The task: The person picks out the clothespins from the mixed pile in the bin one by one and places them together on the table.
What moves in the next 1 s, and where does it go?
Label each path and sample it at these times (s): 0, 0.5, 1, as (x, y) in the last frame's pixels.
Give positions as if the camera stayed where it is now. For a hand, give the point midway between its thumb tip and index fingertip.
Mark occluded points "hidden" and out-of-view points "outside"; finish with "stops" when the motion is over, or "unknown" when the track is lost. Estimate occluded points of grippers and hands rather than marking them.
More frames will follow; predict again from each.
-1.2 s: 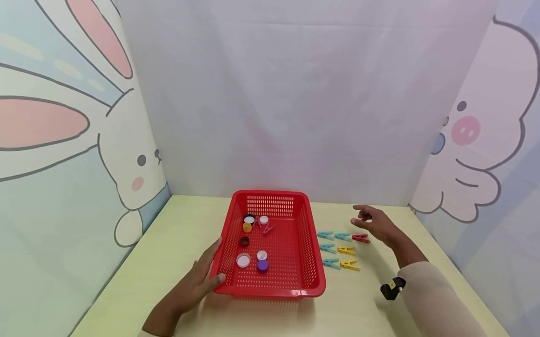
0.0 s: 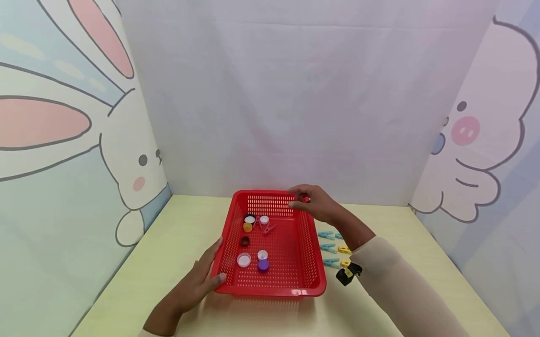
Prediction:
right hand: (289, 201) (276, 196) (263, 194)

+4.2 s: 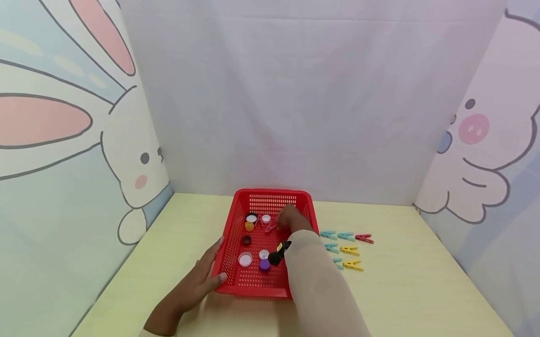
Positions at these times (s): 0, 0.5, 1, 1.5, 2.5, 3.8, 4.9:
red clothespin: (270, 228) (270, 227) (266, 222) (263, 208) (286, 179) (352, 213) (371, 243)
right hand: (276, 226) (275, 228) (271, 224) (267, 206) (293, 182) (361, 219) (380, 250)

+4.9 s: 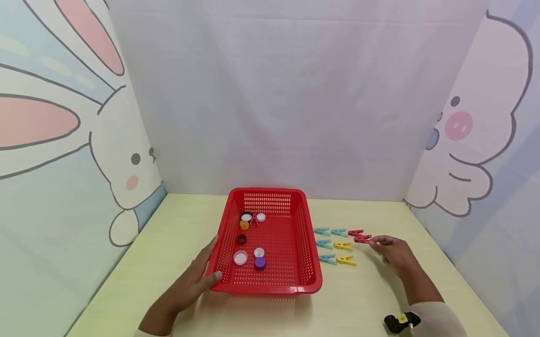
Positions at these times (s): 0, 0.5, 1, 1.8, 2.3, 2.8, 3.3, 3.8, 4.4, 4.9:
right hand: (372, 245) (371, 249) (371, 251) (372, 254) (372, 254) (372, 253) (374, 246) (374, 236) (343, 218) (315, 196)

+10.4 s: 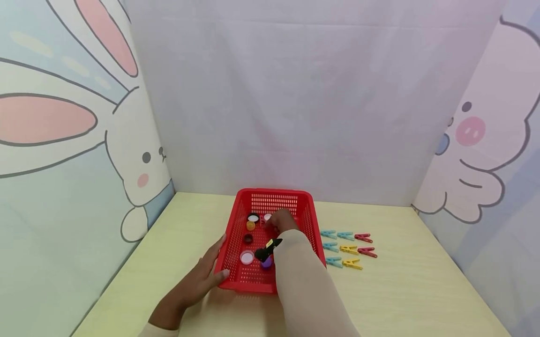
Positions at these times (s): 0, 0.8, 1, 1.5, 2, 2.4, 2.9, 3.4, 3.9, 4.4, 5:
red clothespin: (262, 222) (267, 218) (265, 216) (257, 209) (267, 197) (283, 197) (309, 207) (338, 222) (356, 237) (364, 247) (371, 253)
right hand: (267, 225) (271, 219) (269, 217) (262, 206) (273, 194) (290, 195) (318, 207) (346, 221) (367, 239) (375, 250) (380, 257)

